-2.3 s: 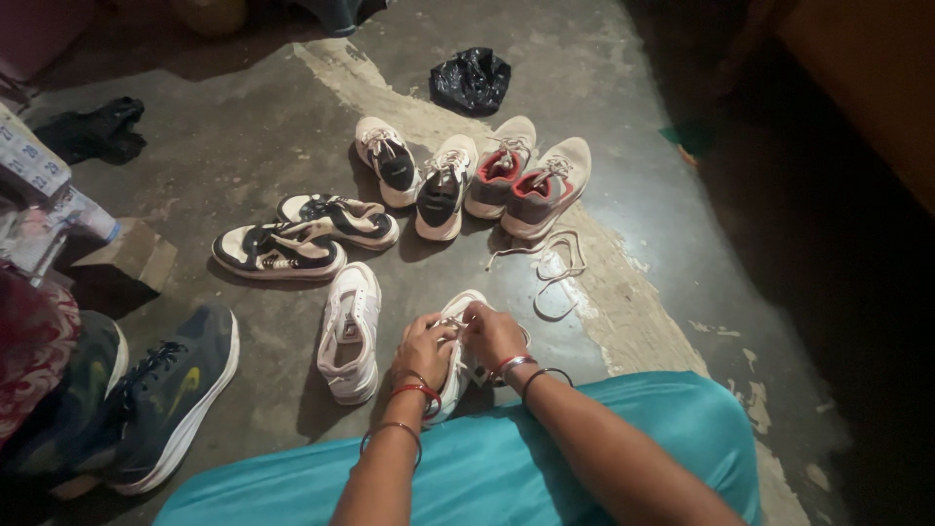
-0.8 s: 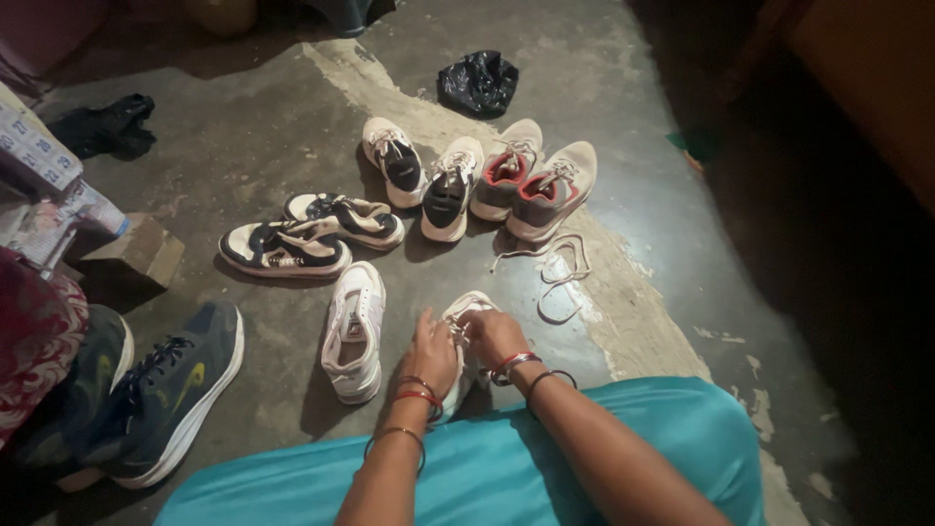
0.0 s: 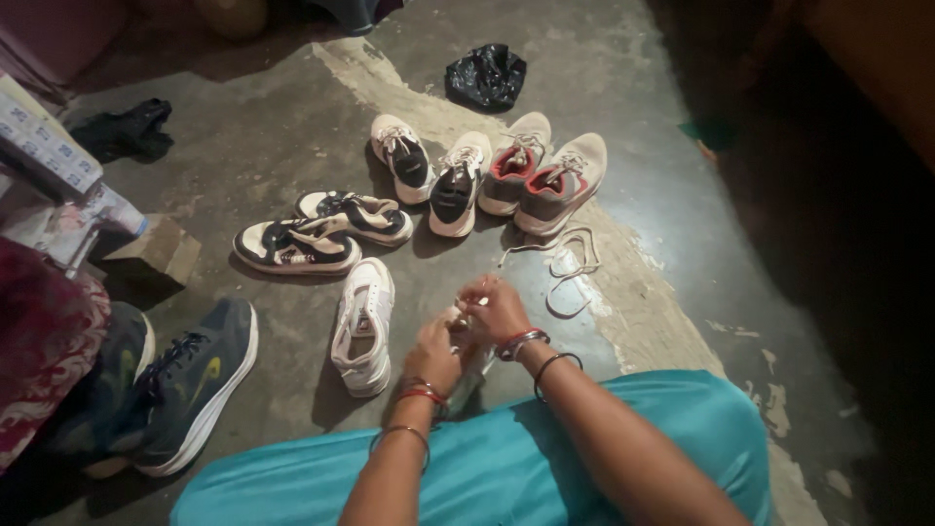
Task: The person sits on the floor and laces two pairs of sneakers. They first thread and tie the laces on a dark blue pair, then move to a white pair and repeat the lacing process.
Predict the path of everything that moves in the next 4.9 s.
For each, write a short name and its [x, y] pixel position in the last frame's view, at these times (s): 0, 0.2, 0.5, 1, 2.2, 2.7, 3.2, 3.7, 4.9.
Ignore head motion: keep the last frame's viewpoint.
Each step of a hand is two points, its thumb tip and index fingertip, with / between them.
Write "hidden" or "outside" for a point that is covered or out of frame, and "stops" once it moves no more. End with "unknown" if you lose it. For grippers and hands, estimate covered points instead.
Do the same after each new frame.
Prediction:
white shoelace: [465, 310] [471, 307] [488, 296] [545, 287] [437, 334] [435, 336] [434, 345] [449, 313] [462, 332]
left hand: [475, 338]/[457, 322] [491, 346]/[461, 330] [494, 351]/[469, 322] [494, 357]/[472, 309] [423, 333]/[416, 316] [428, 334]/[423, 320] [433, 347]/[437, 341] [434, 341]/[433, 335] [447, 357]/[457, 346]
right hand: [466, 306]/[463, 300] [471, 275]/[466, 269] [515, 235]/[511, 229] [659, 210]/[666, 208] [445, 333]/[448, 331] [442, 335]/[450, 331] [448, 330]/[445, 329] [477, 237]/[475, 242] [483, 349]/[481, 342]

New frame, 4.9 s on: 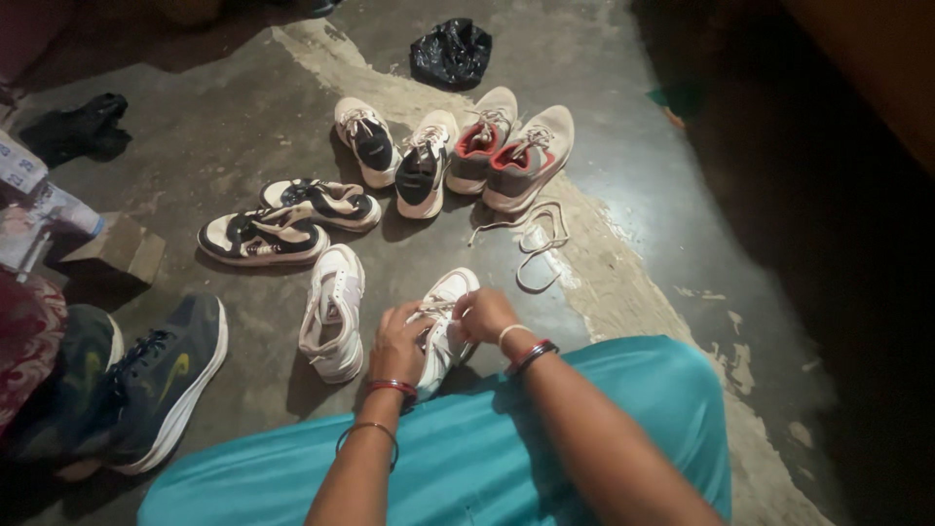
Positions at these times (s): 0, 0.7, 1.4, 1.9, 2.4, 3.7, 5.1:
white sneaker: [441, 333] [443, 336] [444, 336] [444, 331] [446, 322] [446, 307] [446, 311]
white shoelace: [441, 310] [437, 310] [446, 310] [440, 298] [446, 290] [425, 298] [423, 307]
left hand: [423, 335]/[434, 324] [430, 335]/[438, 327] [424, 325]/[424, 315] [416, 327]/[414, 300] [413, 317]/[415, 303] [413, 303]/[401, 285] [425, 320]/[422, 309]
right hand: [462, 326]/[461, 319] [454, 326]/[452, 323] [452, 295]/[448, 287] [442, 248]/[440, 254] [484, 232]/[481, 230] [435, 299]/[435, 293] [428, 300]/[426, 296]

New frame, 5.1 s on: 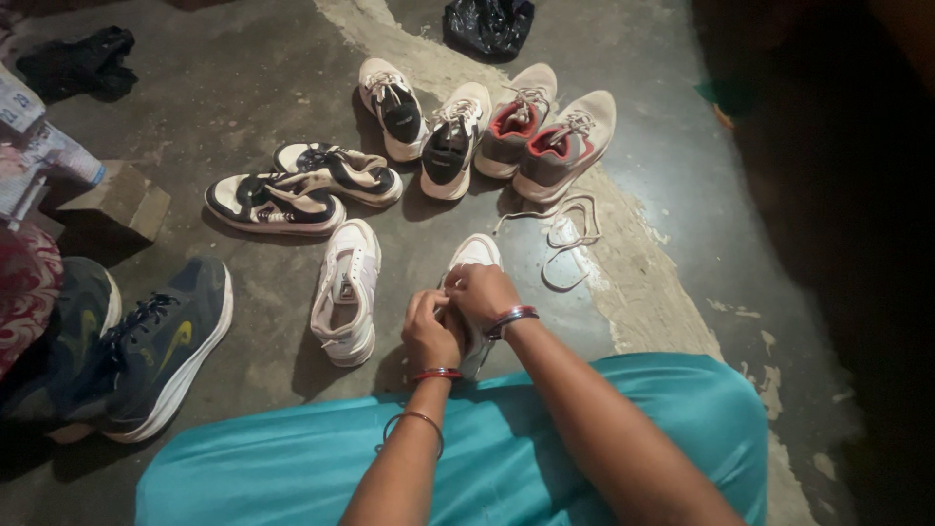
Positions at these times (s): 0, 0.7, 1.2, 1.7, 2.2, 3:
white shoelace: [444, 297] [461, 272] [493, 252] [506, 259] [471, 291] [469, 288]
right hand: [450, 290]/[448, 285] [489, 203]/[487, 207] [557, 177]/[559, 173] [550, 207]/[560, 209] [494, 304]/[489, 302] [489, 306]/[485, 301]

